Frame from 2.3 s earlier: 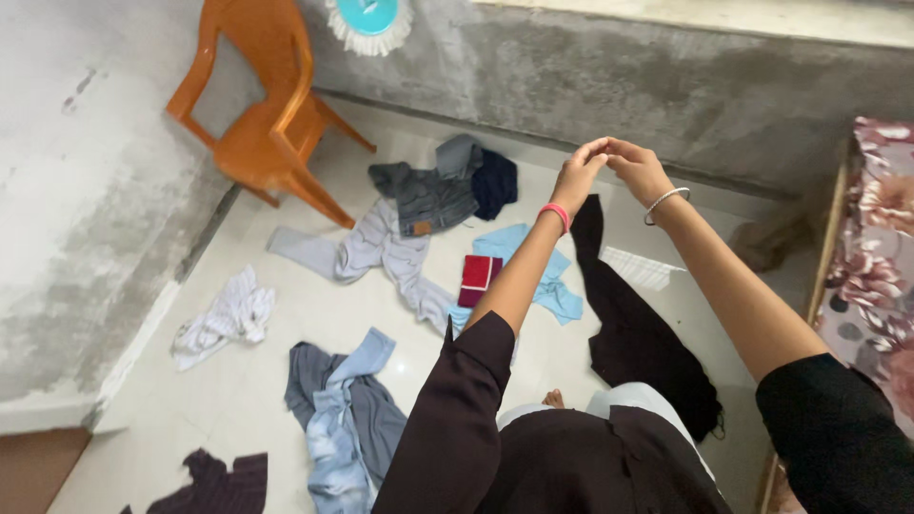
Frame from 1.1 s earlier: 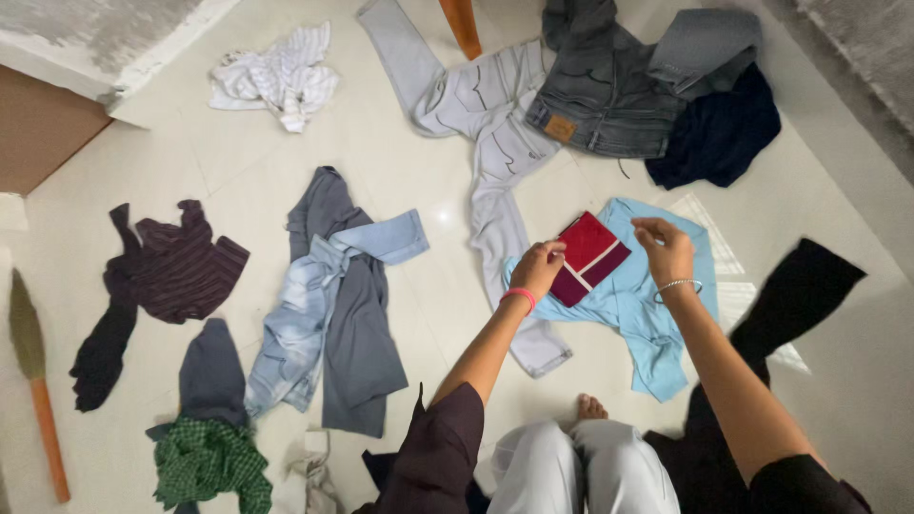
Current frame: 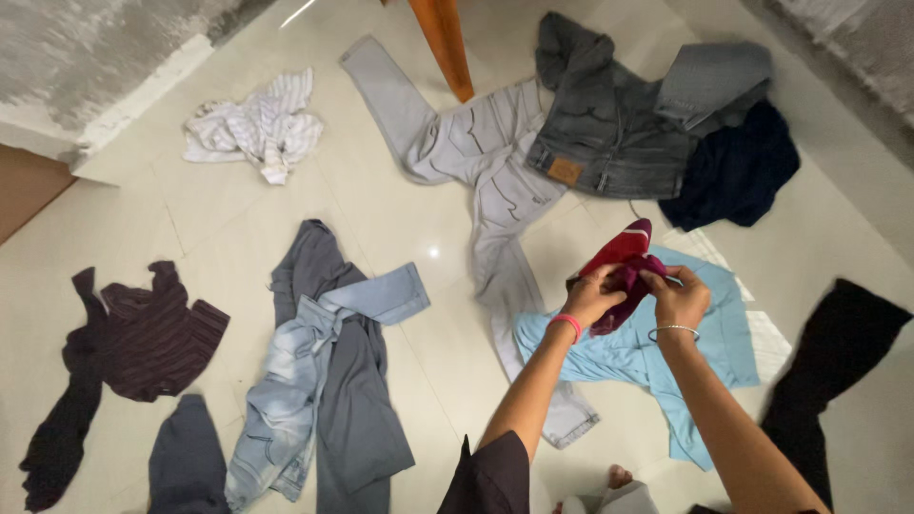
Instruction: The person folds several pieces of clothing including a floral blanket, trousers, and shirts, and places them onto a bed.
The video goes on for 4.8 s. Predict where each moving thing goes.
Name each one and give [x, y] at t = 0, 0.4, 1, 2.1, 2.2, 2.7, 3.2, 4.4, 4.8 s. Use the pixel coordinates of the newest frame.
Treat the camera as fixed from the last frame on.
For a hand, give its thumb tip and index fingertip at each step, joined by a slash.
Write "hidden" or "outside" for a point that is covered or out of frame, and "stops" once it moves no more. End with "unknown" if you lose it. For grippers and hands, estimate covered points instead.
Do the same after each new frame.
red and maroon floral cloth: [623, 274] [663, 203] [832, 304] hidden hidden hidden hidden hidden hidden
left hand: [626, 295]/[624, 267] [685, 226]/[659, 213] [846, 177]/[821, 175] unknown
right hand: [647, 270]/[655, 269] [721, 171]/[727, 168] outside unknown

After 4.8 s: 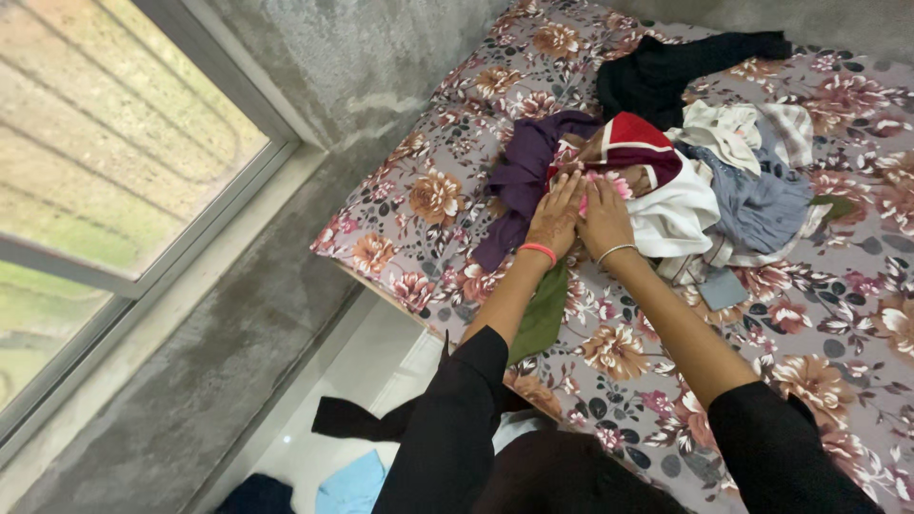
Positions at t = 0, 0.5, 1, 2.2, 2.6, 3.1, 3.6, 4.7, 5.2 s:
red and maroon floral cloth: [618, 160] [604, 172] [604, 172] hidden hidden hidden hidden hidden hidden
left hand: [567, 213]/[581, 177] [511, 259]/[510, 221] [429, 302]/[420, 266] [242, 463]/[206, 444] outside outside outside outside outside
right hand: [578, 215]/[591, 180] [520, 261]/[519, 223] [435, 302]/[427, 266] [237, 466]/[204, 445] outside outside outside outside outside

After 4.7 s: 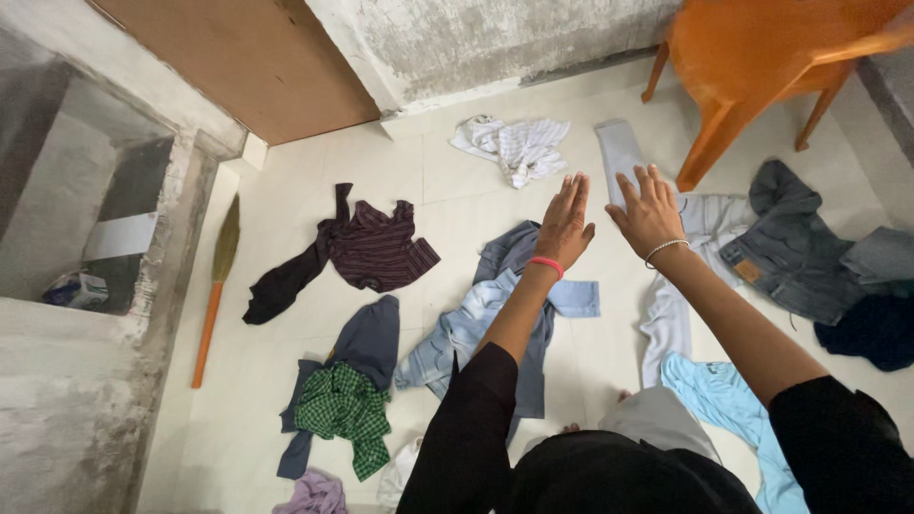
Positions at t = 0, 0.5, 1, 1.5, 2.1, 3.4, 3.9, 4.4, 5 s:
white striped shirt: [514, 146] [514, 146] [514, 146] [514, 146] [514, 146] [522, 114] [500, 71] [431, 62] [382, 165]
left hand: [593, 226]/[584, 176] [573, 152]/[558, 107] [547, 108]/[520, 75] [502, 102]/[483, 73] [511, 149]/[494, 132] [516, 111]/[515, 120] [488, 67]/[495, 78] [415, 52]/[405, 72] [381, 175]/[390, 187]
right hand: [609, 209]/[622, 174] [597, 119]/[601, 89] [581, 82]/[580, 56] [550, 71]/[548, 43] [548, 141]/[542, 110] [528, 132]/[536, 114] [512, 79]/[511, 80] [440, 51]/[433, 64] [389, 149]/[375, 155]

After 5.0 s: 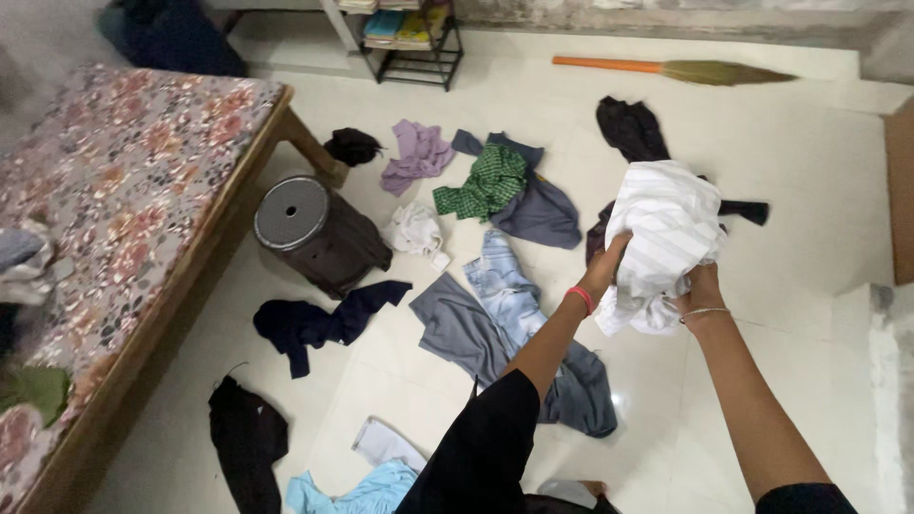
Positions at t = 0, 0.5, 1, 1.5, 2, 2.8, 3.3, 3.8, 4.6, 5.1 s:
white striped shirt: [660, 243] [444, 213] [260, 231] [169, 241] [77, 281] outside outside outside outside hidden
left hand: [626, 235]/[632, 248] [419, 217]/[441, 227] [235, 247]/[264, 246] [159, 261]/[188, 259] [90, 314]/[110, 322] outside outside outside outside outside
right hand: [679, 255]/[683, 236] [466, 208]/[465, 194] [294, 226]/[290, 216] [186, 226]/[189, 222] [101, 266]/[102, 265] outside outside outside outside outside

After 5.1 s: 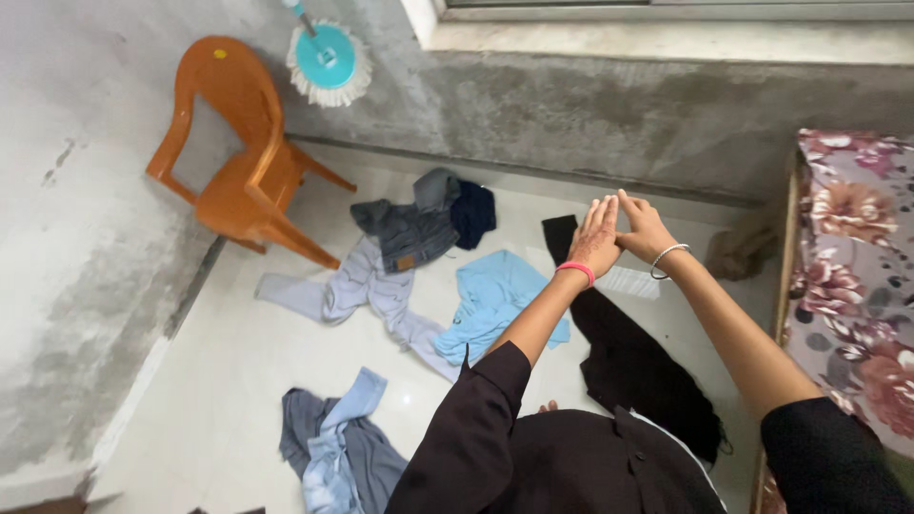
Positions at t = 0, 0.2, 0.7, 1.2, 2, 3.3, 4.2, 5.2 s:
light grey trousers: [367, 283] [367, 283] [367, 283] [367, 283] [367, 283] [367, 283] [365, 285] [272, 247]
left hand: [621, 243]/[613, 196] [551, 255]/[534, 211] [454, 292]/[423, 262] [408, 291]/[361, 275] [340, 279]/[311, 286] [372, 285]/[356, 291] [363, 295]/[356, 291] [257, 243]/[234, 236]
right hand: [613, 236]/[622, 189] [545, 250]/[543, 204] [449, 293]/[423, 255] [395, 293]/[360, 267] [347, 265]/[318, 247] [371, 241]/[357, 239] [390, 274]/[366, 265] [283, 242]/[273, 247]

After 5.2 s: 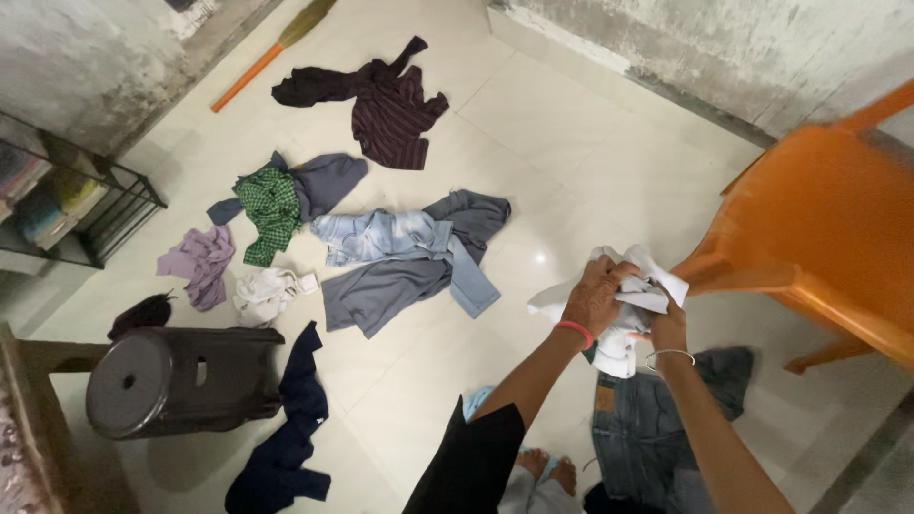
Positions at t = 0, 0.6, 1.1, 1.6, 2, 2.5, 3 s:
light grey trousers: [628, 300] [518, 235] [296, 318] [114, 460] outside outside outside
left hand: [618, 300]/[639, 272] [487, 308]/[432, 243] [328, 374]/[228, 348] [132, 492]/[59, 499] outside outside outside
right hand: [644, 308]/[648, 284] [560, 230]/[542, 212] [295, 312]/[273, 302] [66, 460]/[61, 461] outside outside outside

